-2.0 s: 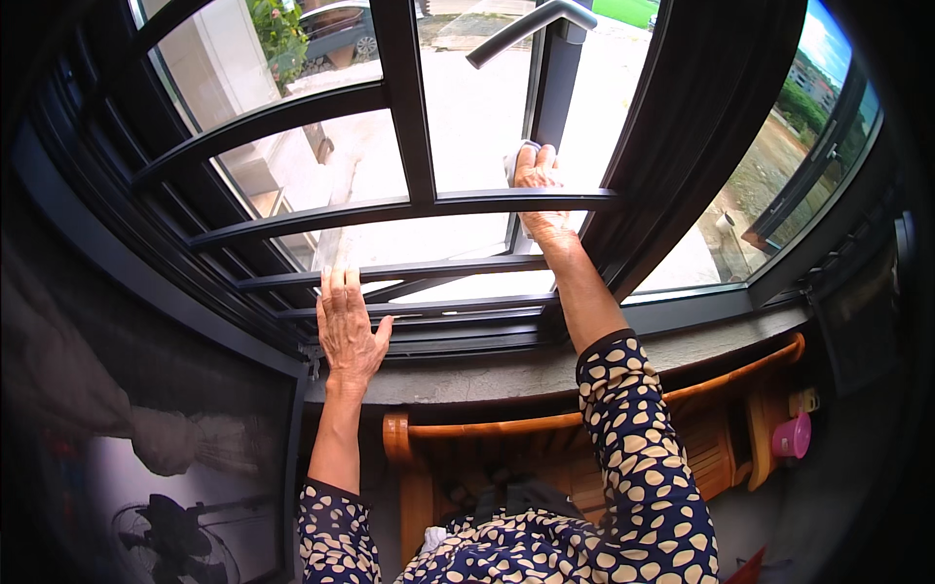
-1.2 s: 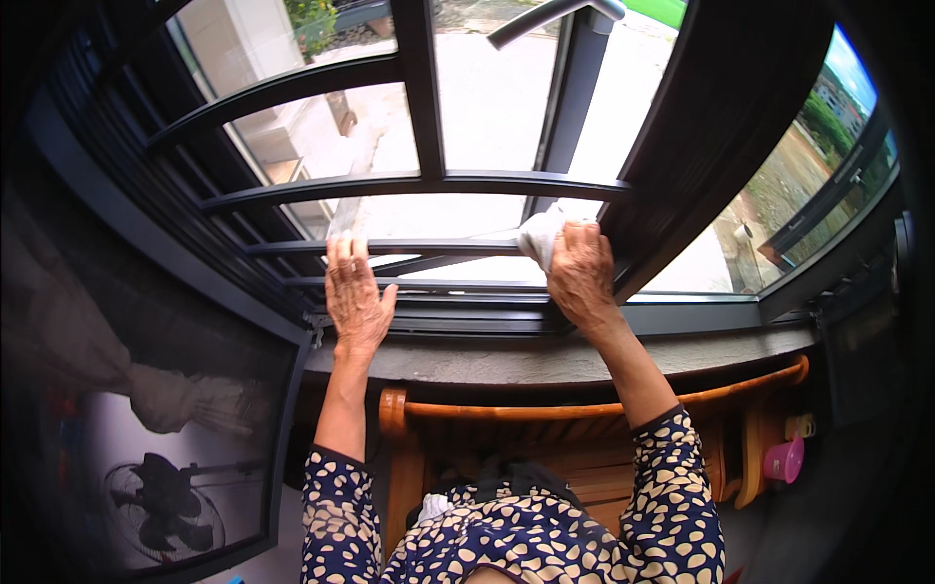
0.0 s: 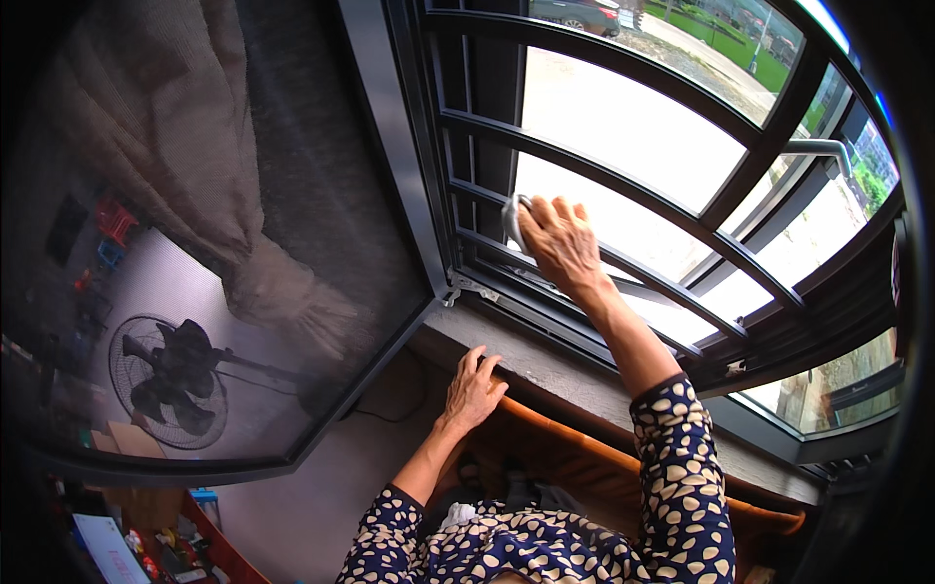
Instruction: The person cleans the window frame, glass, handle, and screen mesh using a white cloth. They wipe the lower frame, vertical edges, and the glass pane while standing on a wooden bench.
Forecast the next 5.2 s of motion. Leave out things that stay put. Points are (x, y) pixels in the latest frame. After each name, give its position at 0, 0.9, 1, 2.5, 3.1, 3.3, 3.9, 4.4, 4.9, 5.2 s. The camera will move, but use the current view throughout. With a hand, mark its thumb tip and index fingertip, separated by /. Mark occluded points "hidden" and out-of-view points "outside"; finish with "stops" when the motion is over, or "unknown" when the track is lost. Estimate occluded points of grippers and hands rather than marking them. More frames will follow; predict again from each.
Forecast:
white cloth: (516, 219) (551, 233) (571, 242) (696, 311) (699, 313) (686, 354) (802, 327) (801, 335) (795, 288) (731, 243)
glass window sash with lever handle: (709, 161) (709, 161) (709, 161) (732, 124) (753, 132) (748, 132) (758, 147) (796, 178) (797, 204) (797, 204)
left hand: (503, 385)/(494, 355) (507, 429)/(511, 402) (513, 432)/(517, 405) (808, 158)/(805, 122) (822, 149)/(812, 133) (820, 151)/(810, 135) (823, 158)/(810, 142) (835, 200)/(825, 174) (754, 222)/(772, 192) (672, 213)/(667, 185)
right hand: (533, 230)/(522, 210) (568, 247)/(571, 223) (589, 256)/(592, 234) (699, 324)/(704, 307) (698, 327)/(704, 316) (688, 360)/(700, 355) (802, 310)/(814, 324) (800, 318)/(814, 331) (792, 290)/(803, 284) (736, 251)/(746, 229)

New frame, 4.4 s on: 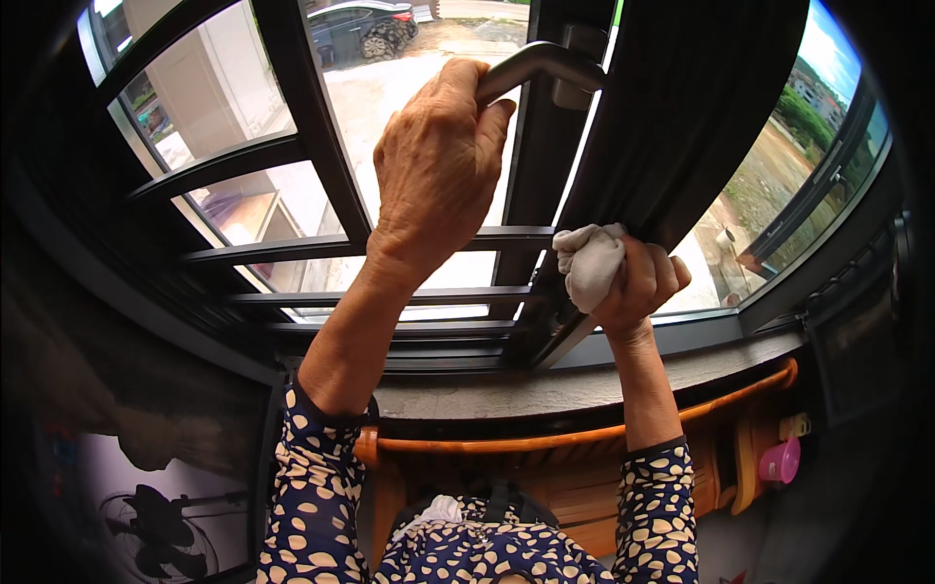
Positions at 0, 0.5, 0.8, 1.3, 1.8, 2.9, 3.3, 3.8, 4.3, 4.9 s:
white cloth: (590, 263) (547, 221) (427, 232) (581, 202) (588, 233) (591, 242) (678, 106) (613, 225) (587, 260) (559, 289)
glass window sash with lever handle: (394, 139) (369, 184) stops
left hand: (507, 99)/(485, 82) (389, 216)/(368, 182) (354, 245)/(332, 227) (365, 246)/(348, 225) (379, 245)/(357, 227) stops
right hand: (581, 245)/(605, 249) (545, 225)/(557, 210) (440, 235)/(438, 207) (601, 213)/(623, 191) (603, 241)/(608, 230) (606, 254)/(611, 232) (698, 110)/(703, 85) (627, 243)/(636, 222) (604, 277)/(609, 266) (571, 303)/(576, 288)

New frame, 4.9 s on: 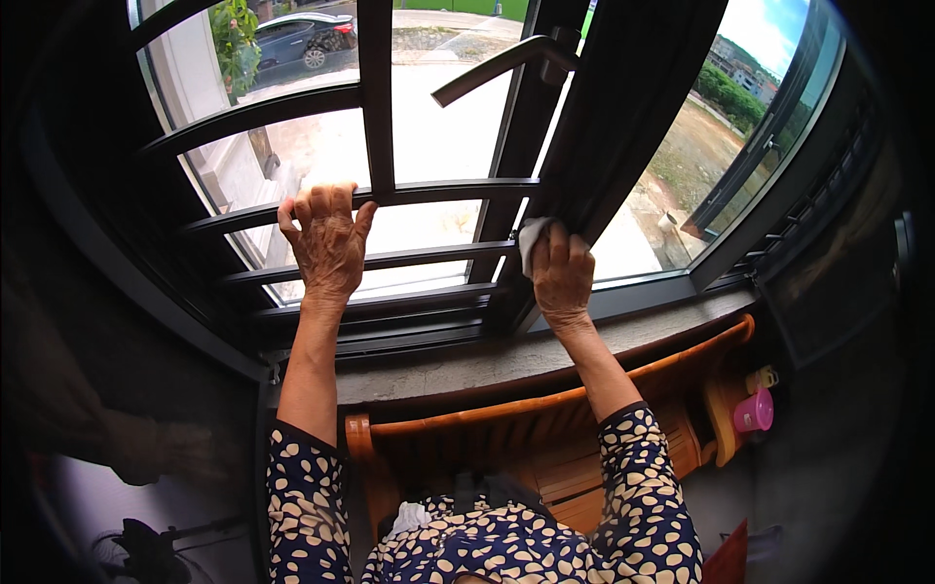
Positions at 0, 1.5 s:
white cloth: (532, 241) (453, 250)
left hand: (375, 206)/(353, 189) (370, 295)/(352, 256)
right hand: (543, 252)/(547, 238) (459, 256)/(461, 244)

